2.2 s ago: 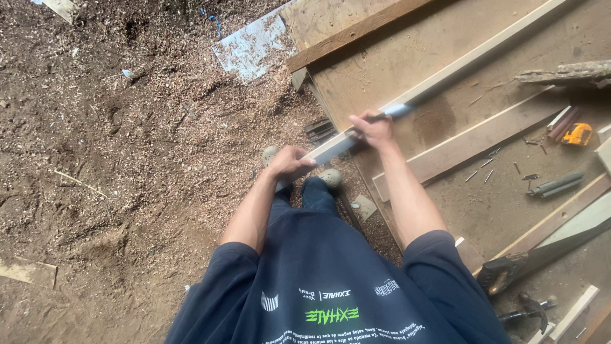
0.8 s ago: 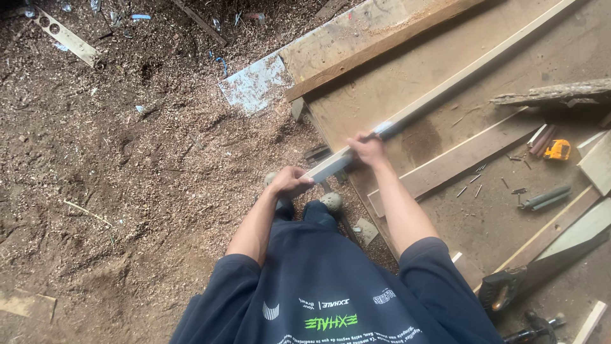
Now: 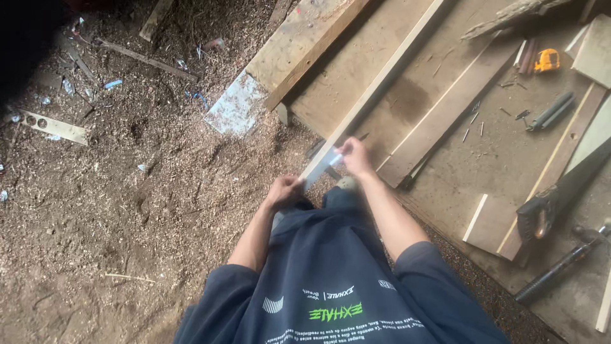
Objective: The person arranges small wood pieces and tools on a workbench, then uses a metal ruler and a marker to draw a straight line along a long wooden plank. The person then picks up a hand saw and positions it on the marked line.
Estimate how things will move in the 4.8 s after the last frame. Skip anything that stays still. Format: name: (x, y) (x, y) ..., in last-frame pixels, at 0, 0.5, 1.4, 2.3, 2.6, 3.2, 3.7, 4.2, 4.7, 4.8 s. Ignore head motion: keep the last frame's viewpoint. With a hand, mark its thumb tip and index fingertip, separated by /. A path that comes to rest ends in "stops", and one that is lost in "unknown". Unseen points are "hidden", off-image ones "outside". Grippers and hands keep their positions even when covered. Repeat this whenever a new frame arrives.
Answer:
long pale wooden plank: (382, 76) (409, 64) (414, 74) stops
metal ruler: (320, 167) (325, 159) (335, 154) (337, 154) (340, 153) stops
marker with white cap: (347, 150) (368, 128) (363, 135) (366, 136) (368, 135) (368, 137) (368, 137) (378, 102) (374, 103) (373, 102)
left hand: (305, 175)/(303, 187) (290, 172)/(286, 177) (324, 172)/(320, 164) (322, 169)/(321, 163) (326, 168)/(323, 162) stops
right hand: (338, 149)/(344, 148) (358, 126)/(365, 125) (354, 132)/(362, 129) (356, 133)/(365, 131) (357, 133)/(367, 129) (357, 134)/(366, 131) (358, 133)/(367, 131) (364, 100)/(354, 107) (354, 126)/(357, 124) (353, 125)/(356, 124)

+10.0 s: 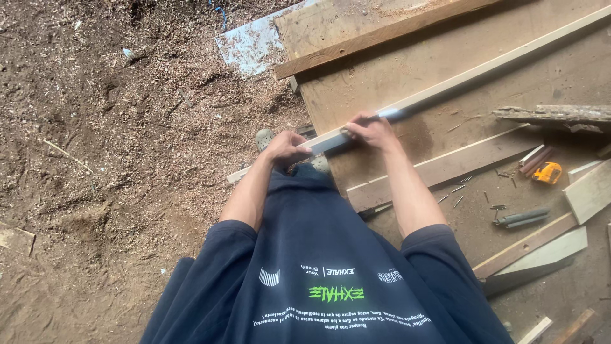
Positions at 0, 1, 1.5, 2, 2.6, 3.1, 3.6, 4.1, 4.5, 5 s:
long pale wooden plank: (427, 93) (427, 93) (420, 94) (412, 96) (407, 103) stops
marker with white cap: (375, 118) (361, 142) (363, 142) (371, 138) (370, 138) (374, 138) stops
left hand: (308, 151)/(309, 145) (306, 152)/(306, 145) (304, 149)/(301, 149) (293, 149)/(289, 140) (317, 149)/(313, 137) (314, 159)/(312, 138) (313, 156)/(311, 139) (313, 153)/(312, 143) stops
right hand: (347, 124)/(348, 125) (346, 135)/(355, 130) (351, 136)/(358, 133) (361, 129)/(369, 128) (359, 129)/(368, 128) (363, 129)/(372, 128) stops

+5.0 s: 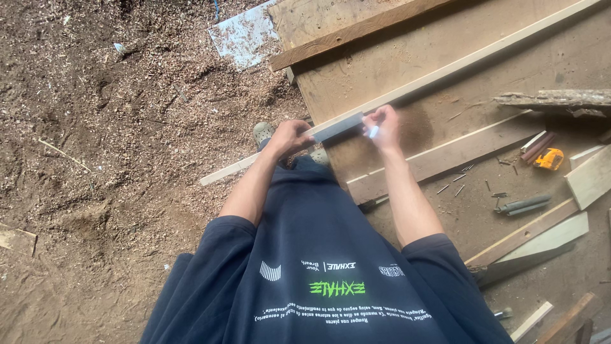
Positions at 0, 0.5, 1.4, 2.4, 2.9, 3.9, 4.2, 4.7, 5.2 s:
marker with white cap: (375, 127) (389, 125) (385, 111) (391, 112) (396, 113) (380, 102) stops
right hand: (364, 117)/(374, 116) (383, 105)/(382, 105) (365, 101)/(361, 98) (373, 99)/(369, 94) (369, 104)/(369, 99) (356, 113)/(359, 111) stops

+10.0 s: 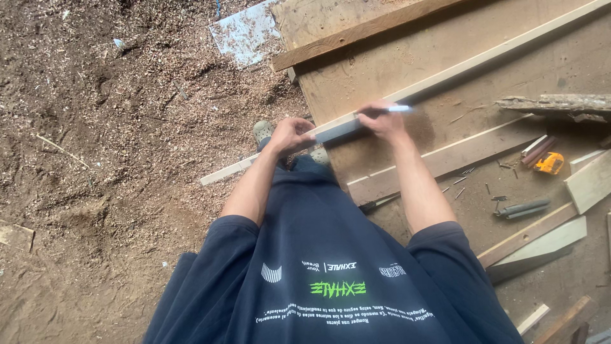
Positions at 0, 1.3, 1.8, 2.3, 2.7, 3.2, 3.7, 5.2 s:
metal ruler: (335, 131) (336, 130) (334, 132) (336, 130) (334, 131) (348, 135) (402, 162) (482, 180)
marker with white cap: (385, 110) (408, 120) (410, 124) (390, 125) (376, 112) (396, 120) (468, 159) (469, 181)
left hand: (314, 138)/(313, 130) (311, 139)/(312, 132) (311, 138)/(311, 131) (314, 135)/(313, 129) (316, 136)/(314, 130) (334, 130)/(332, 119) (392, 167)/(389, 164) (491, 159)/(488, 167)
right hand: (359, 115)/(360, 112) (386, 131)/(388, 139) (397, 135)/(395, 142) (374, 136)/(373, 141) (358, 126)/(354, 129) (374, 133)/(369, 133) (447, 166)/(440, 163) (460, 186)/(453, 186)

